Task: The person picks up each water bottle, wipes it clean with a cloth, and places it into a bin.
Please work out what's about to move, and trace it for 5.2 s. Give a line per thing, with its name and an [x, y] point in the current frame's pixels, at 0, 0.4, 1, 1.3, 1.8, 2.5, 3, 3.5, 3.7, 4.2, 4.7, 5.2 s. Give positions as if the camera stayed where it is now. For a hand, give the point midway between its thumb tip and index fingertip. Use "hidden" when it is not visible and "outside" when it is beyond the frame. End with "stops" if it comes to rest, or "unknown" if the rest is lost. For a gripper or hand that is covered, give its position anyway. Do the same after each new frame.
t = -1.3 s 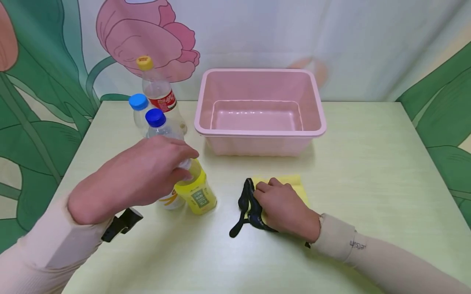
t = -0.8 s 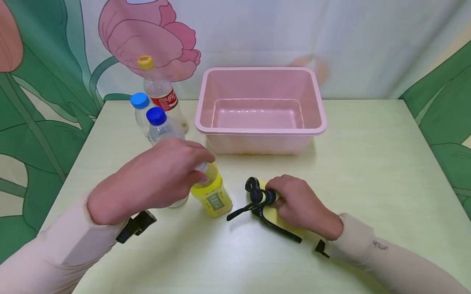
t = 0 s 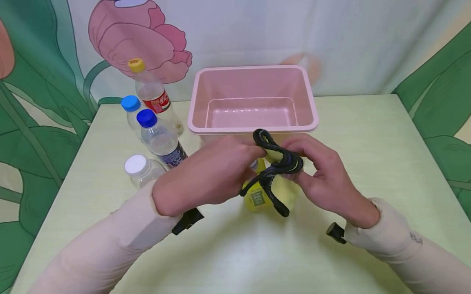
yellow-labeled bottle with white cap: [257, 189] [260, 186] [261, 184] [263, 183] [262, 181] [263, 182] [262, 189] [261, 185] [261, 187] [266, 185] [264, 181] [263, 178]
yellow cloth with black trim: [279, 174] [281, 172] [282, 187] [281, 212] [288, 193] [286, 195] [288, 203] [286, 184] [288, 193] [291, 203] [284, 191] [282, 211]
left hand: [254, 167] [266, 160] [263, 163] [262, 163] [261, 163] [262, 166] [262, 172] [259, 164] [266, 174] [264, 168] stops
right hand: [271, 165] [272, 159] [270, 174] [272, 190] [277, 179] [271, 176] [273, 183] [273, 174] [274, 180] [276, 184] [272, 172] [276, 189]

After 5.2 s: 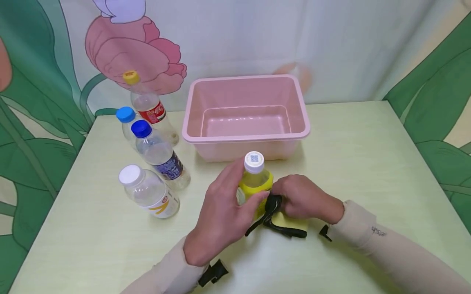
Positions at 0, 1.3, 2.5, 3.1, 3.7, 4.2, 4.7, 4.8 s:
yellow-labeled bottle with white cap: [256, 185] [245, 102] [258, 79] [265, 78] [272, 90] [272, 100] stops
left hand: [255, 173] [243, 90] [258, 70] [263, 70] [270, 80] [270, 91] stops
right hand: [272, 195] [273, 204] [276, 203] stops

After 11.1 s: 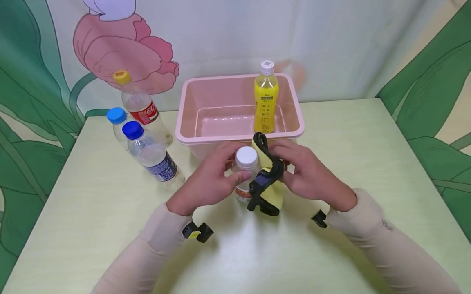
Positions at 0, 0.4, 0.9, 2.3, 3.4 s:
yellow cloth with black trim: [267, 176] [272, 204] [269, 179] [276, 199] [275, 198]
clear bottle with white cap and white-orange label: [246, 176] [248, 178] [246, 178] [236, 110] [235, 86]
left hand: [247, 161] [248, 164] [249, 168] [239, 98] [236, 75]
right hand: [262, 166] [264, 188] [261, 170] [272, 187] [272, 185]

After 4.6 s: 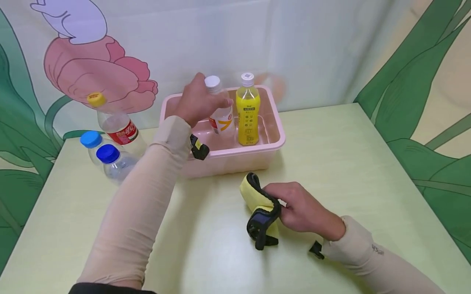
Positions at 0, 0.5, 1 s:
clear bottle with white cap and white-orange label: [219, 109] [222, 119] [223, 121]
left hand: [219, 99] [222, 109] [222, 109]

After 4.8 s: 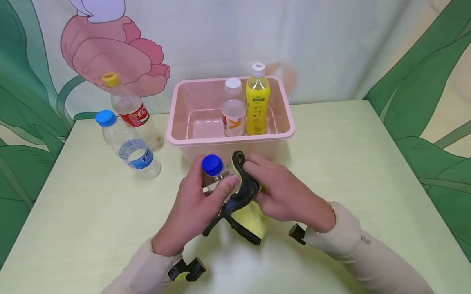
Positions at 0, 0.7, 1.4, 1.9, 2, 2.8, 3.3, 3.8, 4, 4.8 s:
yellow cloth with black trim: [244, 203] [247, 200] [245, 197] [250, 215] [248, 216] [252, 219] [253, 218] [253, 218] [252, 220] [253, 223]
Pepsi bottle with dark blue cap: [220, 188] [229, 192] [222, 192] [208, 171] [200, 159] [181, 88] [189, 83] [197, 89] [201, 98] [203, 106]
left hand: [226, 168] [227, 166] [227, 176] [210, 156] [204, 144] [185, 70] [193, 65] [200, 72] [203, 81] [203, 86]
right hand: [244, 183] [248, 183] [247, 183] [251, 198] [248, 199] [248, 199] [249, 197] [250, 197] [249, 199] [249, 202]

